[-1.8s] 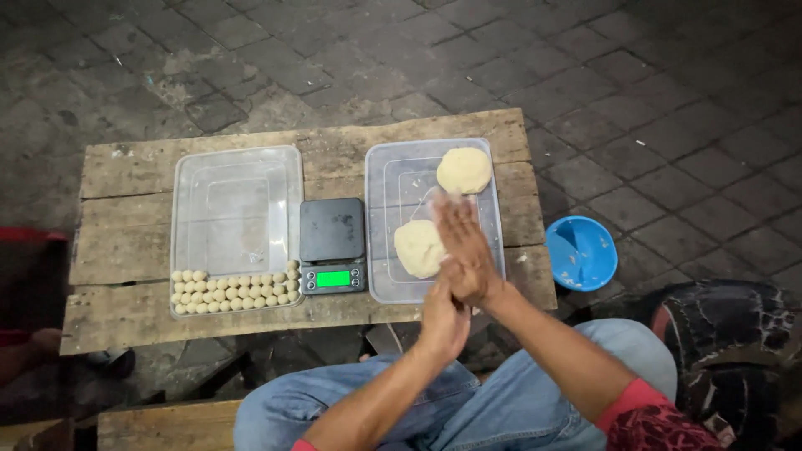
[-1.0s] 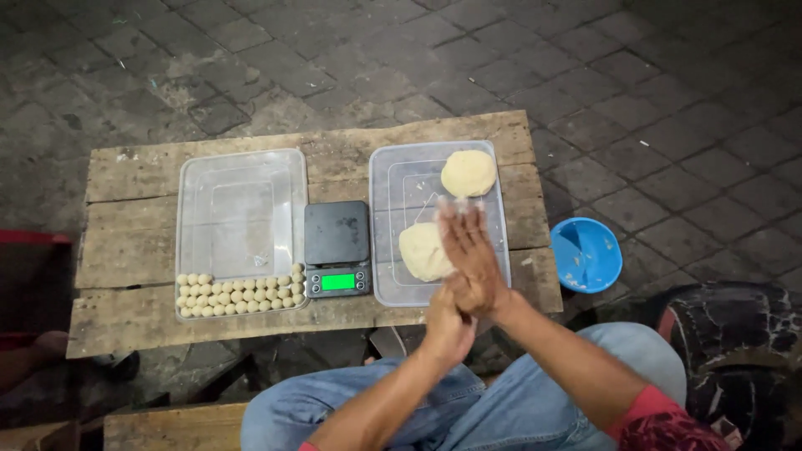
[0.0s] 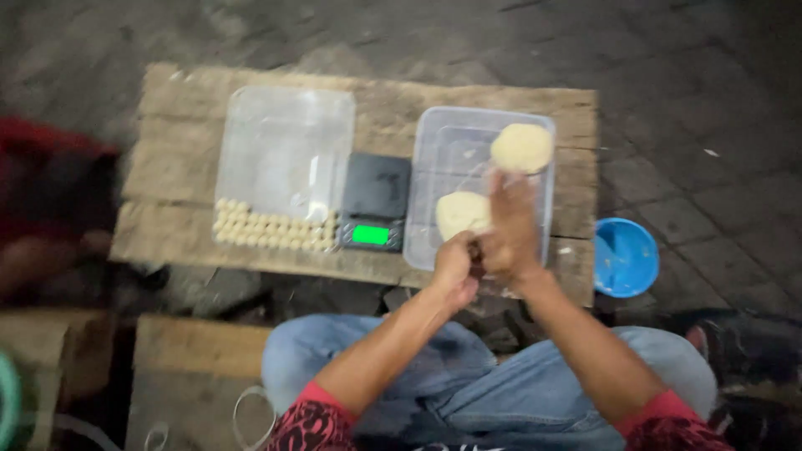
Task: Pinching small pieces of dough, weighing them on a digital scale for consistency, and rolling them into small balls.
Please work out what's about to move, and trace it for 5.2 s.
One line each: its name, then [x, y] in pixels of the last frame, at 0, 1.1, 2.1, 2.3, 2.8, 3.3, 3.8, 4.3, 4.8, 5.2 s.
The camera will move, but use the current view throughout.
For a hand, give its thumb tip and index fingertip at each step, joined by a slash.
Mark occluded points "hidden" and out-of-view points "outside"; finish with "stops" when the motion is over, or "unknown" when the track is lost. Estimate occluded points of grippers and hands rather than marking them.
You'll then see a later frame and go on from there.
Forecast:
small dough piece: hidden hidden hidden hidden hidden hidden [503, 221] [506, 194] [476, 195] [463, 198]
left hand: [472, 235]/[474, 230] [241, 212]/[244, 192] [463, 230]/[468, 200] [479, 241]/[482, 204] [485, 248]/[488, 211] [483, 243]/[491, 211] [480, 238]/[487, 211] [495, 243]/[481, 198] [473, 207]/[469, 200] [473, 209]/[463, 193]
right hand: [478, 232]/[489, 178] [491, 194]/[507, 158] [489, 226]/[493, 204] [491, 229]/[492, 210] [495, 229]/[503, 213] [498, 231]/[499, 215] [503, 227]/[507, 215] [531, 197]/[523, 187] [521, 205]/[494, 192] [510, 214]/[483, 195]

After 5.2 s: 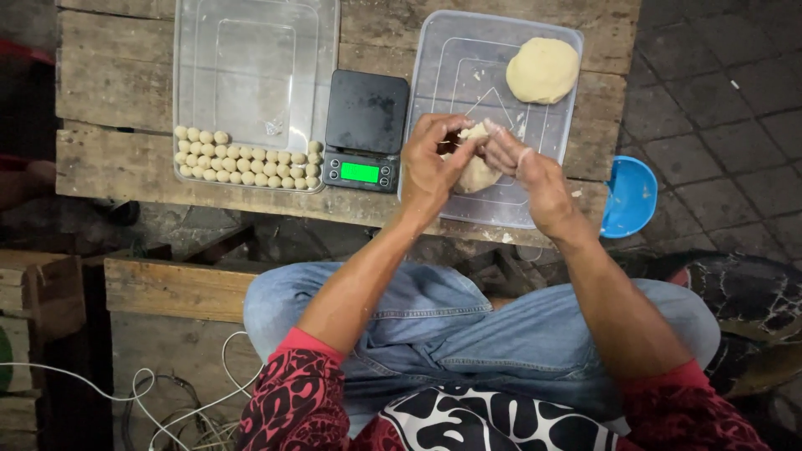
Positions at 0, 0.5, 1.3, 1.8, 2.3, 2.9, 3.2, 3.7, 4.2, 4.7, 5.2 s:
large torn dough lump: [472, 167] [472, 167] [472, 167] [474, 157] [486, 159] [473, 149] stops
small dough piece: [474, 132] [373, 106] [372, 111] [368, 112] [368, 112] [368, 112] [372, 110] [359, 87] [477, 129] [487, 128] [494, 129]
left hand: [481, 141]/[469, 120] [374, 113]/[369, 110] [365, 115]/[350, 100] [427, 127]/[420, 105] [484, 153]/[487, 128] [453, 119]/[450, 114] [363, 108]/[363, 107] [361, 99]/[358, 94] [473, 143]/[473, 126] [487, 143]/[483, 100] [454, 106]/[467, 100]
right hand: [530, 152]/[494, 124] [567, 124]/[538, 102] [532, 142]/[538, 132] [512, 166]/[515, 157] [537, 126]/[545, 121] [531, 123]/[506, 130] [515, 127]/[502, 138] [487, 143]/[494, 129] [486, 145]/[490, 128] [494, 139]/[501, 126] [468, 156]/[469, 139]

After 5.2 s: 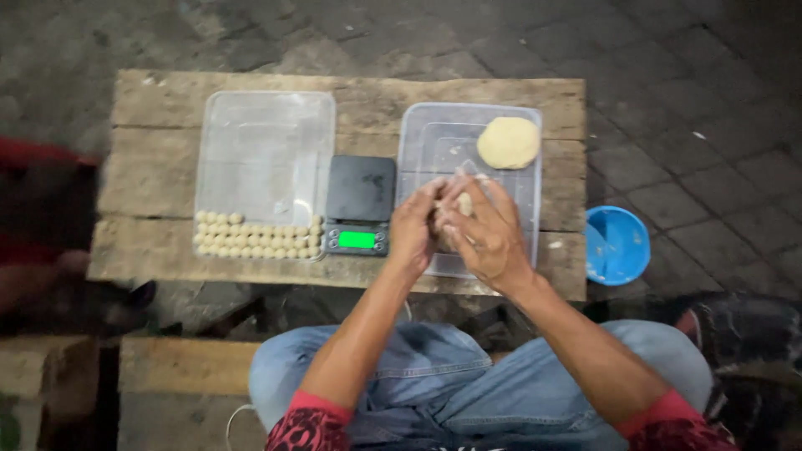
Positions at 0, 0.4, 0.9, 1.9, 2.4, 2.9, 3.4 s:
left hand: [432, 186]/[444, 181] [459, 223]/[463, 203] [478, 269]/[472, 226] [477, 247]/[489, 226] [471, 237]/[486, 237] [455, 221]/[474, 190] [482, 242]/[493, 216]
right hand: [443, 226]/[443, 213] [461, 220]/[468, 220] [491, 244]/[486, 181] [438, 295]/[432, 234] [467, 255]/[472, 190] [436, 285]/[437, 220] [469, 245]/[481, 183]

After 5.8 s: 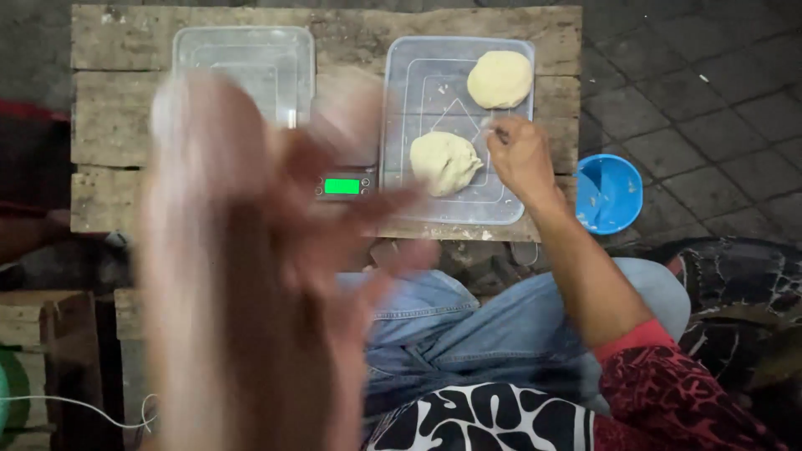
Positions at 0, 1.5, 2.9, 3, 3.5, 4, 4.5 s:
large torn dough lump: [444, 163] [438, 148] [431, 151] [431, 151] [431, 151] [431, 151] [438, 147]
small dough piece: hidden [475, 166] [447, 126] [447, 126] [361, 127] [357, 124] [350, 129]
right hand: [490, 137]/[489, 123] [473, 170]/[479, 155] [459, 157]/[454, 128] [461, 153]/[455, 129] [486, 127]/[479, 123] [481, 147]/[486, 135] [468, 171]/[481, 153]

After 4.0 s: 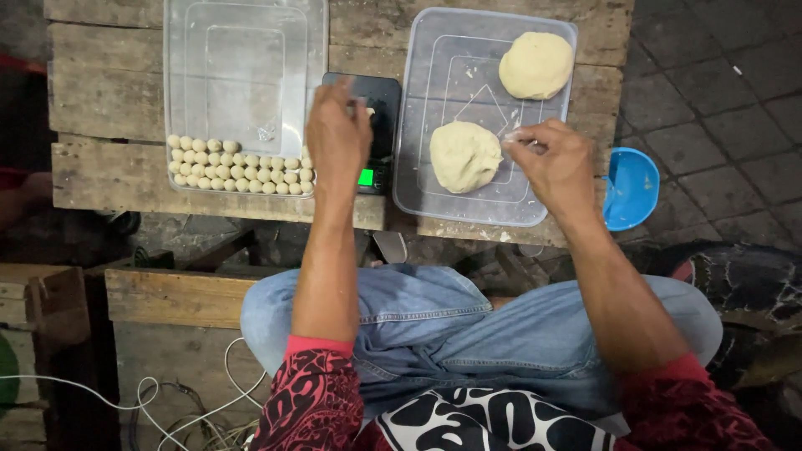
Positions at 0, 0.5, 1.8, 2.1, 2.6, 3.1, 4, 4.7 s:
small dough piece: [370, 111] [362, 117] [362, 117] [367, 115] [475, 132] [482, 141] [501, 137] hidden
left hand: [359, 107]/[354, 83] [469, 167]/[480, 144] [454, 122]/[451, 115] [369, 125]/[358, 111] [464, 147]/[460, 129] [483, 153]/[488, 123] [484, 138]/[487, 115] [473, 304]/[504, 261]
right hand: [509, 149]/[516, 136] [487, 169]/[503, 150] [515, 128]/[504, 122] [515, 129]/[507, 123] [476, 155]/[488, 127] [493, 142]/[495, 136] [499, 142]/[501, 136] [500, 363]/[489, 295]

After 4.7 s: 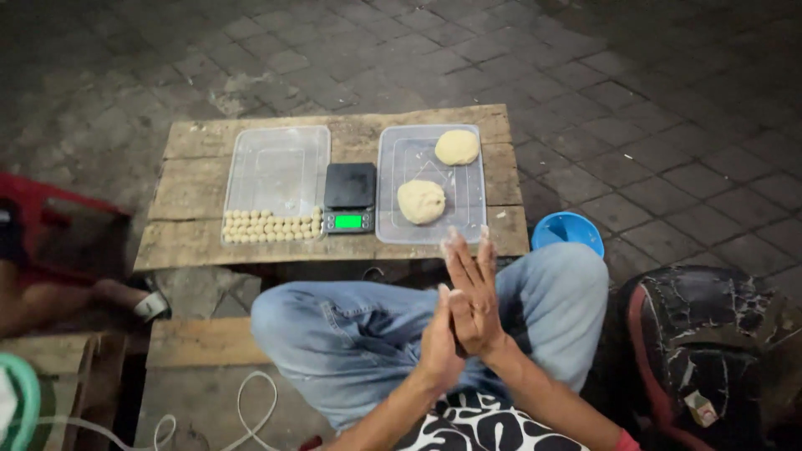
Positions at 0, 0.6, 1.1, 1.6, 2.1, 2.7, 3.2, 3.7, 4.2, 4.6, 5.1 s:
large torn dough lump: [421, 202] [421, 202] [421, 202] [421, 202] [421, 202] [421, 202] [421, 202] [420, 239] stops
small dough piece: hidden hidden hidden hidden [379, 272] [282, 239] [277, 245] stops
left hand: [437, 289]/[458, 266] [477, 319]/[483, 292] [454, 313]/[477, 315] [447, 295]/[462, 289] [389, 267]/[387, 264] [283, 242]/[277, 235] [351, 264]/[348, 250] [422, 283]/[423, 279] stops
right hand: [448, 301]/[434, 258] [457, 359]/[457, 291] [423, 348]/[435, 289] [446, 291]/[442, 253] [484, 277]/[493, 246] [510, 281]/[514, 258] [472, 264]/[474, 247] [446, 246]/[447, 229] [449, 257]/[455, 247] [457, 258]/[463, 250] [464, 255]/[472, 248]

